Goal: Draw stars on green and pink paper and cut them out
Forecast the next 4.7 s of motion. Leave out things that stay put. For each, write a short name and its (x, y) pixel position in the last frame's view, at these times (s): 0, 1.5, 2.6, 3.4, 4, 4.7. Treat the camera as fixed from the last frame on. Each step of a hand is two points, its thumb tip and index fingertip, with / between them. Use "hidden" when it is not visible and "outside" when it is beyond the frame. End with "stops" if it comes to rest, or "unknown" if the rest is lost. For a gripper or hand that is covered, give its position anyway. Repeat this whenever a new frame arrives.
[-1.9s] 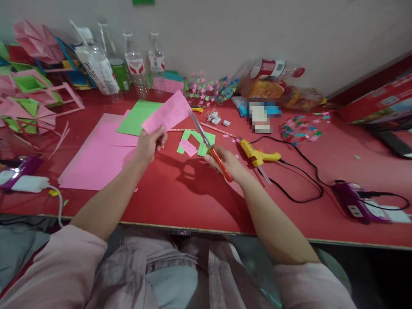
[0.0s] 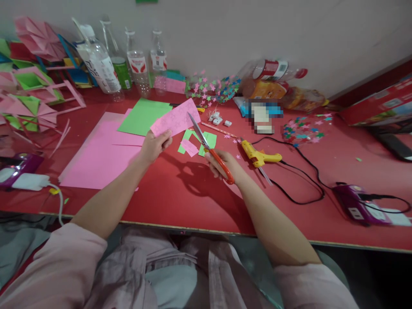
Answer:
pink paper strip with drawn stars: (176, 119) (181, 124) (178, 127) (165, 115) (172, 120) (172, 121)
left hand: (173, 130)/(167, 138) (179, 134)/(171, 143) (178, 135)/(172, 146) (166, 123)/(166, 134) (172, 128)/(169, 141) (172, 128)/(169, 141)
right hand: (200, 152)/(210, 162) (199, 150)/(204, 162) (202, 148)/(207, 160) (197, 159)/(209, 162) (195, 162)/(210, 166) (195, 158)/(209, 166)

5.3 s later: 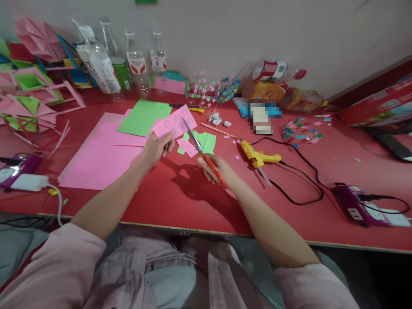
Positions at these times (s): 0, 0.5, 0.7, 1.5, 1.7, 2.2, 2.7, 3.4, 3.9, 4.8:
red-handled scissors: (203, 154) (204, 154) (204, 154) (204, 154) (205, 154) (207, 151) (218, 145) (204, 157) (203, 157) (200, 157)
pink paper strip with drawn stars: (174, 124) (178, 127) (178, 127) (180, 131) (181, 131) (182, 139) (193, 147) (173, 122) (173, 123) (177, 126)
left hand: (175, 130)/(171, 145) (178, 133)/(173, 147) (178, 134)/(173, 147) (181, 137)/(174, 151) (180, 137)/(175, 148) (187, 144)/(180, 157) (193, 153)/(188, 158) (177, 129)/(176, 144) (177, 129)/(174, 146) (180, 133)/(174, 151)
right hand: (194, 158)/(204, 166) (194, 157)/(205, 166) (195, 156)/(206, 166) (195, 155)/(205, 165) (195, 155)/(205, 165) (195, 153)/(206, 162) (204, 150)/(211, 158) (193, 165)/(206, 168) (193, 161)/(204, 168) (192, 158)/(202, 168)

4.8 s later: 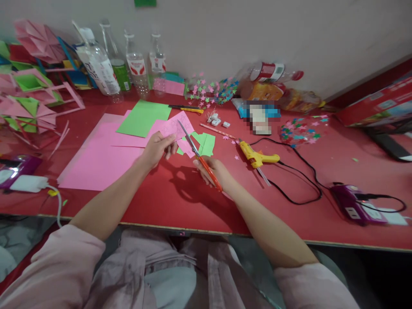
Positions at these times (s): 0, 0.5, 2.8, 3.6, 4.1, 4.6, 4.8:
pink paper strip with drawn stars: (176, 127) (180, 131) (184, 130) (172, 123) (172, 123) (173, 124) (177, 128)
left hand: (179, 133)/(174, 151) (184, 138)/(177, 155) (180, 135)/(176, 141) (174, 128)/(171, 133) (174, 129)/(172, 133) (172, 130)/(171, 135) (176, 134)/(174, 138)

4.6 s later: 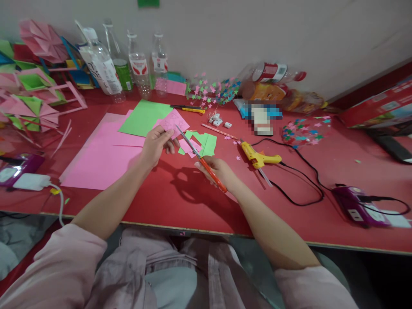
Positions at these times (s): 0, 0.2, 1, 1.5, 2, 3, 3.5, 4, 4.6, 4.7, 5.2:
red-handled scissors: (200, 160) (200, 160) (199, 159) (200, 159) (200, 158) (219, 137) (199, 144) (198, 159) (213, 143) stops
pink paper strip with drawn stars: (174, 124) (179, 128) (181, 131) (182, 132) (176, 134) (180, 141) (189, 155) (185, 156) (192, 160) (193, 158) (187, 147)
pile of green and pink paper pieces: (198, 144) (198, 144) (198, 144) (198, 144) (198, 144) (198, 144) (197, 155) (193, 190) stops
left hand: (174, 130)/(173, 135) (178, 134)/(176, 138) (182, 137)/(178, 141) (183, 139)/(181, 142) (183, 139)/(181, 142) (180, 144)/(174, 149) (189, 156)/(184, 161) (185, 156)/(178, 159) (197, 162)/(192, 163) (197, 160)/(195, 160) (192, 151)/(187, 153)
right hand: (192, 163)/(205, 169) (191, 165)/(204, 170) (191, 163)/(203, 170) (192, 161)/(203, 169) (192, 160)/(203, 169) (218, 148)/(222, 146) (202, 153)/(206, 148) (195, 165)/(205, 164) (198, 153)/(207, 152) (198, 151)/(208, 150) (200, 151)/(209, 156)

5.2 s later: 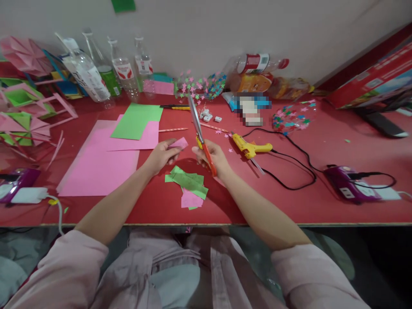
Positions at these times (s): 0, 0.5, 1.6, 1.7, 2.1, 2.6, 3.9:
red-handled scissors: (202, 141) (196, 153) (194, 156) stops
pink paper strip with drawn stars: (178, 145) (163, 131) stops
left hand: (183, 149)/(179, 151) (167, 134)/(164, 136) (170, 134)/(166, 141) stops
right hand: (190, 147)/(200, 151) (185, 160)/(199, 163) (183, 160)/(197, 169) stops

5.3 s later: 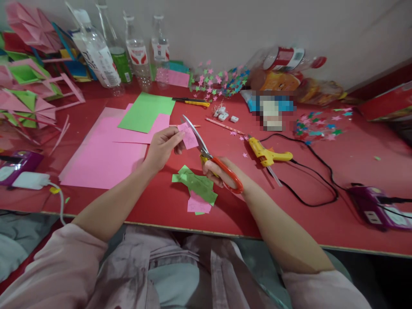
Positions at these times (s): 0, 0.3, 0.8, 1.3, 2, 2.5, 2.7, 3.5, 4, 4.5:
pink paper strip with drawn stars: (188, 135) (185, 136) (183, 139) (181, 139) (183, 137) (183, 136) (183, 136) (184, 130) (173, 123) (170, 124)
left hand: (186, 131)/(181, 144) (183, 132)/(178, 145) (180, 134)/(176, 146) (176, 135)/(170, 146) (179, 133)/(173, 146) (181, 131)/(174, 145) (182, 131)/(175, 145) (190, 136)/(185, 140) (177, 125)/(174, 128) (178, 127)/(174, 129)
right hand: (202, 161)/(208, 174) (203, 165)/(211, 173) (207, 168)/(212, 176) (205, 166)/(211, 176) (200, 161)/(206, 176) (198, 160)/(206, 176) (197, 161)/(206, 175) (199, 159)/(207, 172) (195, 160)/(207, 172) (195, 164)/(205, 174)

